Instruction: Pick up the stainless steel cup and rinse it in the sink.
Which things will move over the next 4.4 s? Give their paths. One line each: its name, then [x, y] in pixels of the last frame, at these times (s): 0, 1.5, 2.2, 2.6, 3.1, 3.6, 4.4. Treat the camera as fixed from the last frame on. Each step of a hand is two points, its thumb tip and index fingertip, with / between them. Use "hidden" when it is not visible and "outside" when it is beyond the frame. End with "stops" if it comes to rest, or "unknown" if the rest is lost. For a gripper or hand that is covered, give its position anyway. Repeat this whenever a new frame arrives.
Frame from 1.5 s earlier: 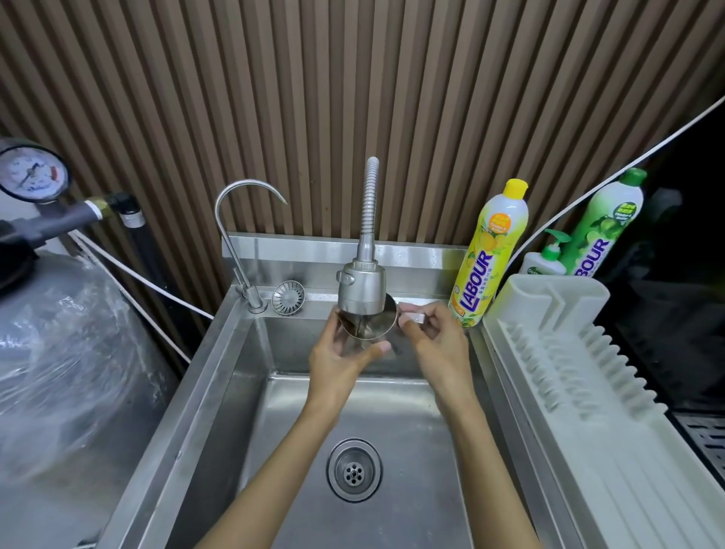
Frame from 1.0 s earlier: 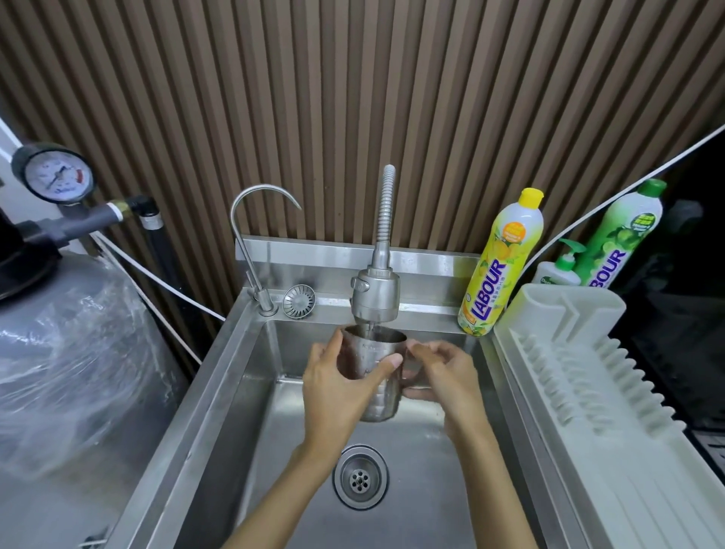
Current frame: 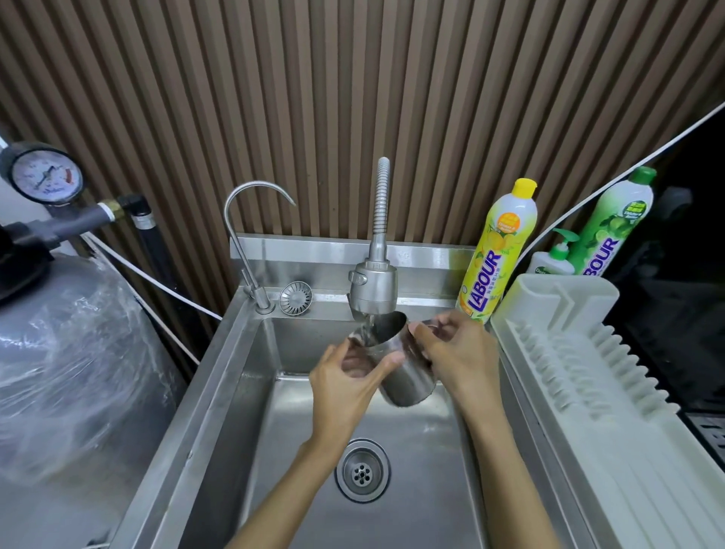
stainless steel cup with handle: [394, 359] [366, 361] [360, 337] [394, 349] [350, 352] [372, 323] [374, 320]
left hand: [402, 356]/[378, 348] [398, 348]/[357, 325] [395, 349]/[346, 289] [405, 359]/[390, 338] [384, 342]/[335, 304] [394, 349]/[357, 293] [390, 344]/[362, 294]
right hand: [410, 318]/[424, 329] [399, 331]/[402, 349] [392, 339]/[388, 353] [412, 315]/[426, 326] [387, 329]/[387, 344] [402, 320]/[415, 328] [404, 317]/[416, 327]

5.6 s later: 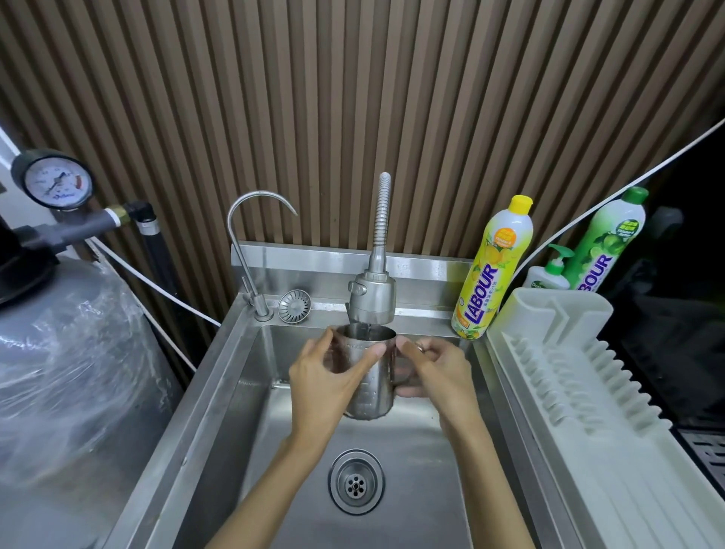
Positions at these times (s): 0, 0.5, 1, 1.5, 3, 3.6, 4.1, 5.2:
stainless steel cup with handle: [366, 370] [368, 326] [386, 369] [354, 336] [367, 325] [389, 325] [370, 359] [385, 336]
left hand: [389, 349]/[359, 334] [387, 349]/[361, 296] [387, 363]/[378, 338] [388, 348]/[353, 291] [394, 348]/[361, 289] [399, 358]/[376, 313] [394, 345]/[363, 312] [402, 370]/[383, 327]
right hand: [396, 338]/[402, 357] [397, 329]/[409, 338] [400, 338]/[417, 355] [386, 337]/[393, 350] [397, 329]/[409, 338] [417, 324]/[429, 332] [401, 335]/[410, 350] [416, 337]/[429, 344]

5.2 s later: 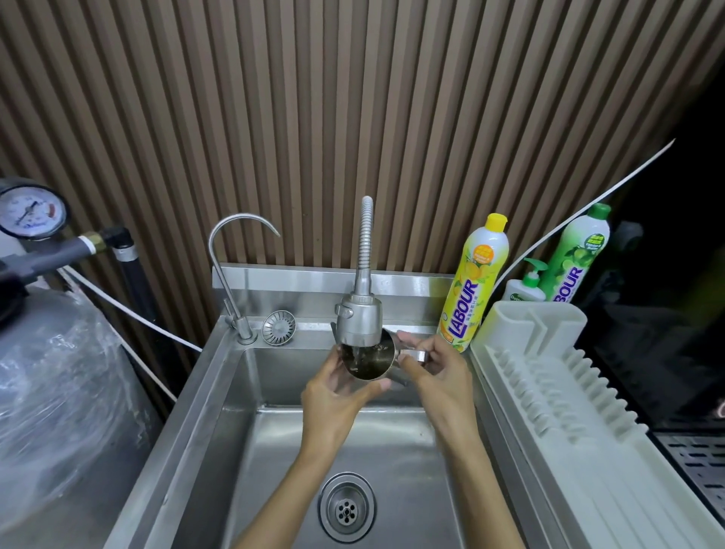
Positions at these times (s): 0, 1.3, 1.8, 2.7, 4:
stainless steel cup with handle: [372, 357] [371, 364] [351, 370] [342, 364] [362, 355]
left hand: [390, 390]/[370, 347] [360, 418]/[367, 407] [377, 393]/[340, 338] [370, 382]/[328, 323] [389, 376]/[345, 320]
right hand: [403, 356]/[415, 363] [367, 370]/[357, 362] [379, 378]/[392, 384] [372, 365]/[382, 375] [393, 353]/[408, 361]

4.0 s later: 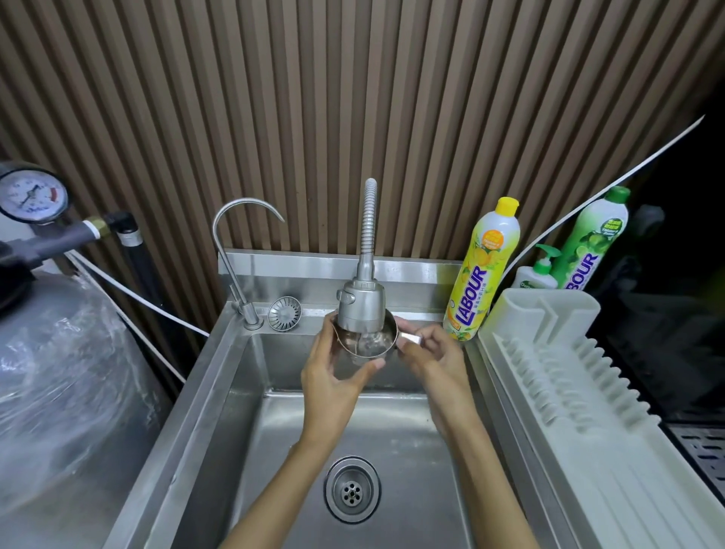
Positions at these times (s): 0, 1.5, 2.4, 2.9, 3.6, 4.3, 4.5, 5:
stainless steel cup with handle: [365, 342] [357, 349] [348, 351] [378, 353] [384, 364] [371, 380] [368, 348] [353, 379]
left hand: [392, 364]/[348, 307] [385, 371]/[346, 306] [385, 366]/[343, 312] [390, 371]/[371, 333] [394, 367]/[375, 344] [386, 361]/[360, 354] [389, 368]/[363, 329] [379, 365]/[344, 339]
right hand: [397, 340]/[411, 348] [386, 351]/[398, 363] [382, 352]/[391, 367] [403, 335]/[419, 343] [403, 335]/[418, 346] [392, 339]/[408, 353] [398, 332]/[407, 337] [385, 349]/[392, 367]

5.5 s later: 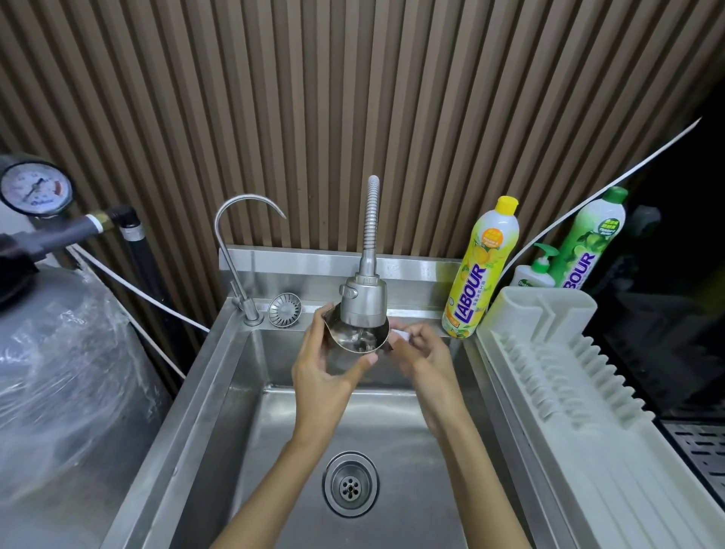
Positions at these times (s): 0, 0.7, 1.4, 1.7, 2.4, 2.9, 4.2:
stainless steel cup with handle: [356, 338] [369, 338] [377, 356] [355, 337] [367, 348] [338, 359] [357, 333]
left hand: [384, 358]/[346, 305] [392, 366]/[366, 313] [390, 371]/[369, 337] [378, 364]/[349, 300] [387, 370]/[367, 329] [374, 345]/[338, 319] [384, 359]/[347, 306]
right hand: [388, 335]/[393, 343] [402, 331]/[408, 337] [399, 335]/[409, 347] [387, 340]/[399, 350] [396, 336]/[402, 338] [378, 334]/[377, 346] [389, 329]/[395, 335]

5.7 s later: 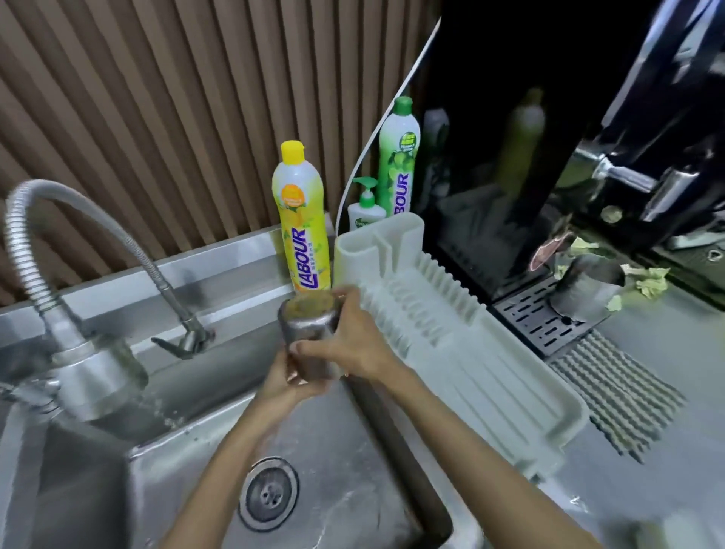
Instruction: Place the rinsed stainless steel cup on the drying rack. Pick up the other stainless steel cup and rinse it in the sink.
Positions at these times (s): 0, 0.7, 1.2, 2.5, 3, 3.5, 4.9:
stainless steel cup with handle: [312, 334] [430, 294] stops
stainless steel cup with handle: [587, 288] [587, 288] [587, 288] [579, 302] [418, 285] [193, 394] [151, 399]
left hand: [337, 392]/[316, 344] [423, 309]/[406, 271] [535, 285]/[548, 268] [597, 320]/[553, 256] [455, 303]/[387, 249] [225, 415]/[179, 378] [177, 420]/[83, 378]
right hand: [287, 350]/[324, 296] [437, 313]/[430, 268] [537, 298]/[524, 279] [628, 299]/[618, 301] [462, 269]/[444, 280] [228, 393]/[228, 400] [178, 392]/[193, 398]

